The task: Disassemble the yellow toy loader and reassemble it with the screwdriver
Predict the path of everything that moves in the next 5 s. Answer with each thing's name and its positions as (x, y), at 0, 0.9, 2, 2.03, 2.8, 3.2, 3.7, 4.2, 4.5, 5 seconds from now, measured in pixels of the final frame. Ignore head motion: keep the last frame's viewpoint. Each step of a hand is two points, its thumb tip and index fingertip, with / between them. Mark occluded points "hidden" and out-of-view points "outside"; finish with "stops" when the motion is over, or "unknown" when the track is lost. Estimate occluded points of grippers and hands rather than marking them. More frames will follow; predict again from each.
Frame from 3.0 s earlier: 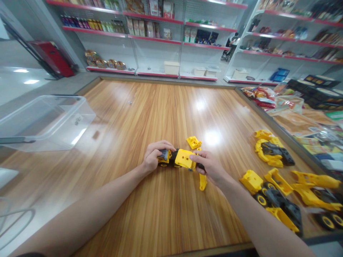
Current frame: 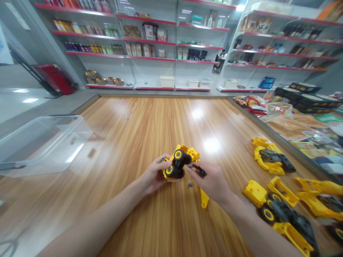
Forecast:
yellow and black toy truck: (175, 164) (178, 171) (178, 170) (178, 170) (179, 170) (176, 165) stops
black-handled screwdriver: (199, 171) (199, 170) (201, 169) (201, 169) (199, 168) (198, 163) (194, 162) (198, 165) (194, 164) (194, 163)
left hand: (172, 164)/(173, 161) (171, 162)/(184, 169) (171, 162)/(183, 168) (171, 162)/(183, 168) (171, 163)/(182, 168) (172, 168)/(171, 164) (171, 168)/(168, 162) (174, 171)/(173, 159) (172, 169)/(172, 159) (173, 168)/(172, 159)
right hand: (191, 170)/(191, 170) (190, 170)/(192, 166) (197, 168)/(193, 166) (197, 168)/(193, 167) (197, 170)/(192, 164) (197, 167)/(194, 157) (196, 165)/(193, 159) (195, 164)/(190, 162) (194, 168)/(190, 157) (195, 167)/(192, 158)

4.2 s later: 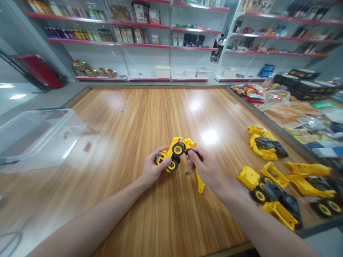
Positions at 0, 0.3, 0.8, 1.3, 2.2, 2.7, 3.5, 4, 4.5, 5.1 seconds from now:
yellow and black toy truck: (171, 155) (171, 154) (171, 154) (171, 154) (170, 154) (172, 158) (168, 166) stops
black-handled screwdriver: (194, 153) (190, 153) (190, 152) (191, 152) (190, 153) (190, 152) (190, 158) (188, 158) (187, 158) (186, 160)
left hand: (171, 160)/(169, 149) (169, 158)/(168, 149) (169, 158)/(168, 149) (169, 159)/(168, 149) (168, 157)/(167, 150) (169, 157)/(168, 152) (165, 156)/(177, 163) (166, 155)/(178, 166) (166, 155)/(177, 168) (164, 155)/(175, 170)
right hand: (191, 153)/(186, 152) (190, 156)/(186, 146) (191, 155)/(188, 147) (190, 156)/(188, 149) (189, 157)/(188, 154) (190, 155)/(189, 151) (185, 163)/(186, 153) (189, 161)/(184, 152) stops

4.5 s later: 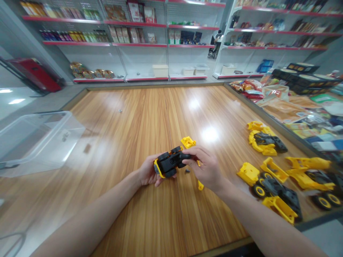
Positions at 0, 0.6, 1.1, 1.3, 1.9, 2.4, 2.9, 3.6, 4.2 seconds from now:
yellow and black toy truck: (168, 163) (167, 164) (168, 163) (168, 164) (169, 161) (168, 160) (165, 159) (167, 171) (172, 179)
yellow truck bed plate: hidden hidden hidden hidden hidden hidden (174, 142) (175, 169) (174, 184)
black-handled screwdriver: (186, 156) (185, 159) (185, 158) (186, 159) (188, 156) (196, 148) (214, 146) (192, 156) hidden
left hand: (165, 154)/(176, 166) (164, 154)/(175, 169) (165, 154)/(175, 168) (165, 154)/(176, 168) (165, 152)/(174, 167) (165, 153)/(175, 166) (160, 154)/(170, 153) (166, 167)/(169, 154) (168, 173)/(175, 159)
right hand: (186, 159)/(184, 153) (188, 161)/(182, 155) (186, 161)/(184, 155) (186, 161)/(185, 155) (186, 160)/(186, 152) (195, 152)/(196, 144) (213, 147)/(209, 138) (191, 154)/(189, 159) (202, 150)/(200, 150)

